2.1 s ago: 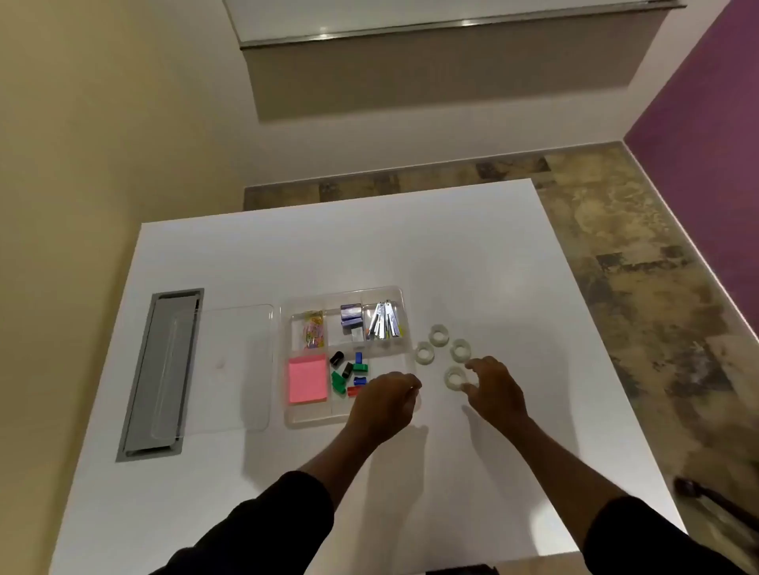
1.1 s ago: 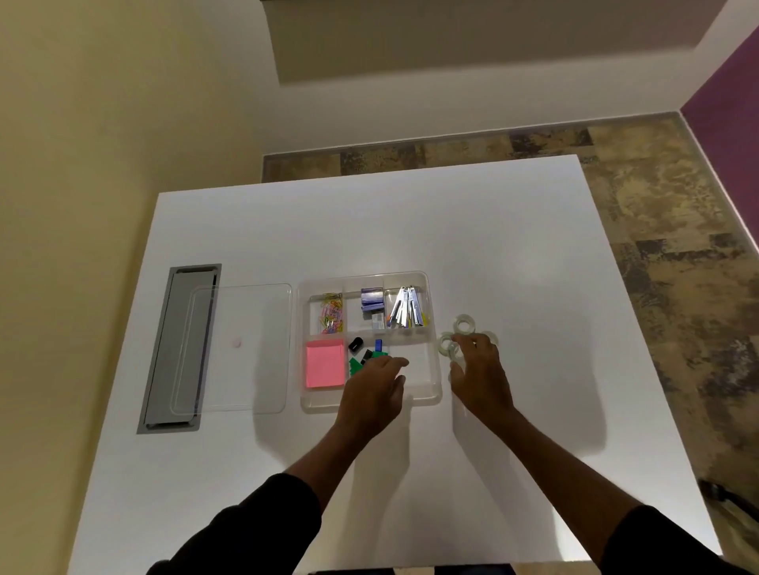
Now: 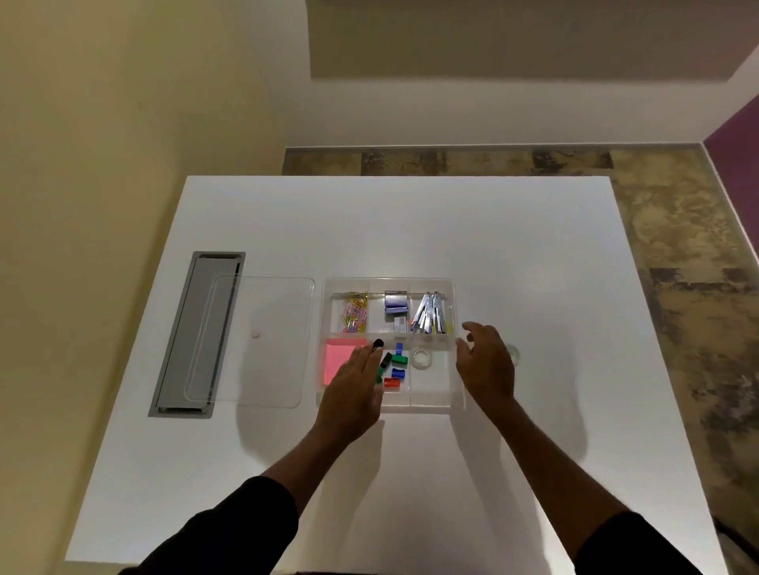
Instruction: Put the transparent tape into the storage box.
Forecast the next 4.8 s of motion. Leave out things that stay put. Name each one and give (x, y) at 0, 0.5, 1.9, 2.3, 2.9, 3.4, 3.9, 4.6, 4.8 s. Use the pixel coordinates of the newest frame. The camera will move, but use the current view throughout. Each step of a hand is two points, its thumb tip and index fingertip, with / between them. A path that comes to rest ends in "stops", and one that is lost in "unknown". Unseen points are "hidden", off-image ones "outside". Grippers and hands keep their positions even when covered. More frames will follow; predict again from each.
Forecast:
transparent tape roll: (511, 354) (502, 366) (429, 377) stops
transparent tape roll: (469, 353) (469, 353) (469, 353) (461, 356) (449, 361) (427, 370) stops
transparent tape roll: (486, 336) (486, 336) (486, 336) (486, 336) (486, 336) (486, 336) (484, 341) (474, 351) (452, 355)
left hand: (383, 385)/(379, 345) (387, 390)/(384, 346) (382, 391)/(381, 351) (386, 391)/(384, 350) (381, 396)/(381, 361) (379, 401)/(377, 366) (383, 398)/(383, 364) stops
right hand: (469, 346)/(472, 329) (508, 378)/(510, 364) (480, 367)/(479, 338) (489, 373)/(473, 360) (448, 380)/(449, 352) (438, 376)/(426, 354) (490, 359)/(487, 325) (477, 365)/(475, 339) (452, 373)/(450, 345)

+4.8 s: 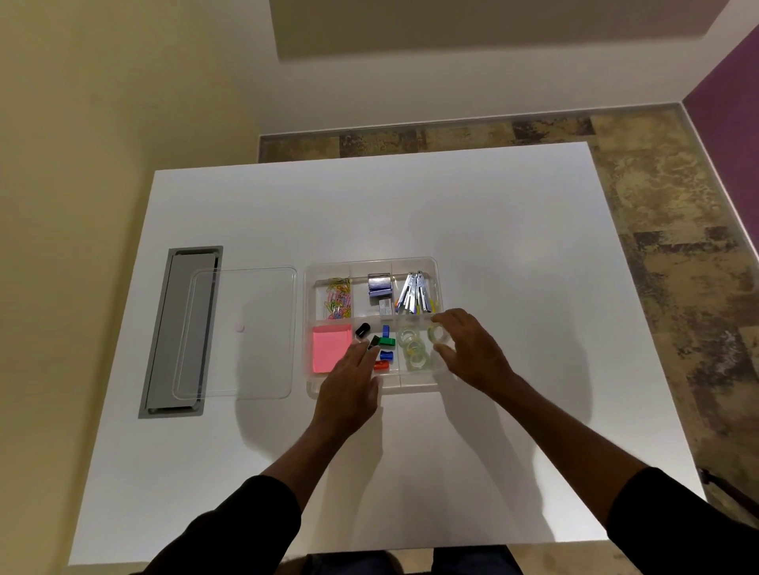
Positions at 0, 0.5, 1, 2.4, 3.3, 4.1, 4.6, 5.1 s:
transparent tape roll: (439, 333) (433, 340) (425, 342) hidden hidden hidden hidden hidden
left hand: (377, 380)/(375, 346) (374, 391)/(373, 357) (383, 393)/(383, 362) stops
right hand: (438, 351)/(435, 323) (440, 349)/(431, 327) (443, 352)/(445, 335) (418, 344)/(423, 338) (409, 349)/(409, 338) (411, 333)/(414, 324) (416, 319)/(419, 318) (414, 343)/(414, 336)

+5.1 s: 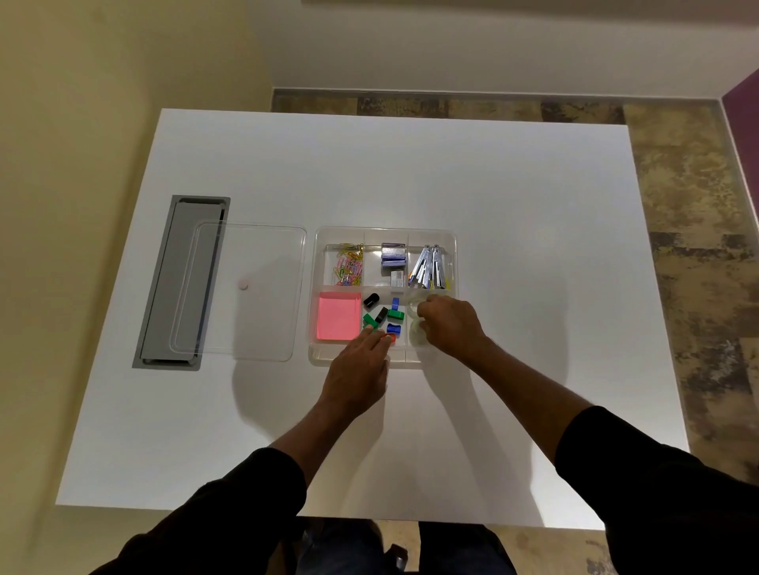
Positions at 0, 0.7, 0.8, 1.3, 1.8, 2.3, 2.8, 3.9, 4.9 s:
left hand: (386, 362)/(389, 335) (387, 364)/(391, 335) (387, 364)/(391, 336) (387, 372)/(391, 335) (392, 381)/(397, 336) (390, 387)/(397, 335) (388, 387)/(397, 336) (388, 386)/(396, 335) (352, 357)/(355, 322)
right hand: (425, 319)/(425, 311) (444, 328)/(440, 331) (443, 336)/(440, 335) (441, 341)/(435, 337) (432, 326)/(435, 328) (442, 324)/(446, 305) (433, 311)/(440, 302) (434, 317)/(432, 315) (403, 305)/(395, 302)

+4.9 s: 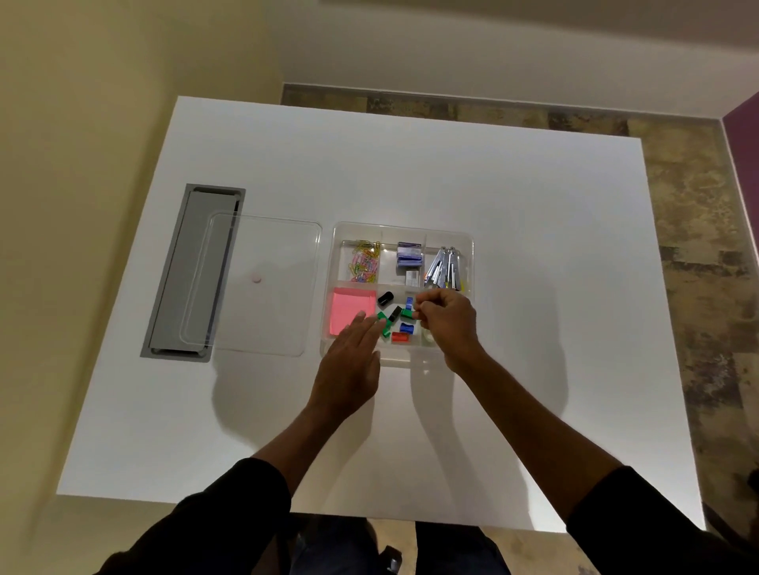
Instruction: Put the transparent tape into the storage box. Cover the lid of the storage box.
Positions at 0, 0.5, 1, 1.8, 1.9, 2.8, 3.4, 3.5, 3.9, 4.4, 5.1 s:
clear plastic box lid: (255, 283) (255, 283) (255, 283) (232, 274) (231, 253) (352, 256) (404, 285) (403, 286) (402, 286) stops
left hand: (370, 355)/(374, 320) (233, 352)/(223, 336) (195, 331)/(170, 312) (167, 266)/(194, 282) (150, 242)/(197, 257) (266, 263)/(263, 257) (326, 289)/(319, 273) (327, 292)/(321, 275) (327, 292)/(321, 274) (326, 294)/(319, 276) (373, 305)/(342, 266)
right hand: (422, 305)/(415, 301) (275, 338)/(272, 320) (284, 358)/(275, 341) (268, 322)/(256, 297) (270, 298)/(256, 277) (428, 263)/(439, 249) (476, 290)/(480, 282) (476, 292)/(481, 284) (474, 291)/(477, 285) (477, 295)/(481, 286) (424, 307)/(462, 276)

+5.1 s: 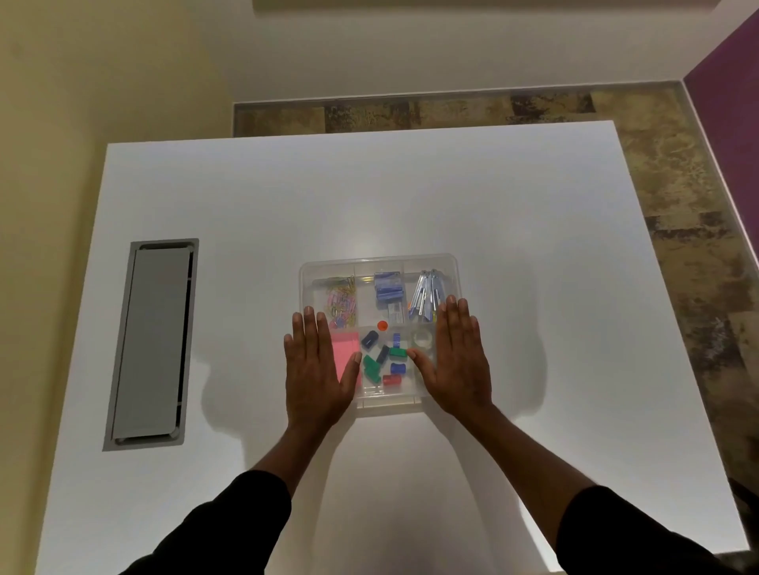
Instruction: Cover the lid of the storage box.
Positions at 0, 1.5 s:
left hand: (355, 354)/(314, 316) (348, 306)/(307, 265)
right hand: (412, 348)/(448, 306) (409, 300)/(439, 250)

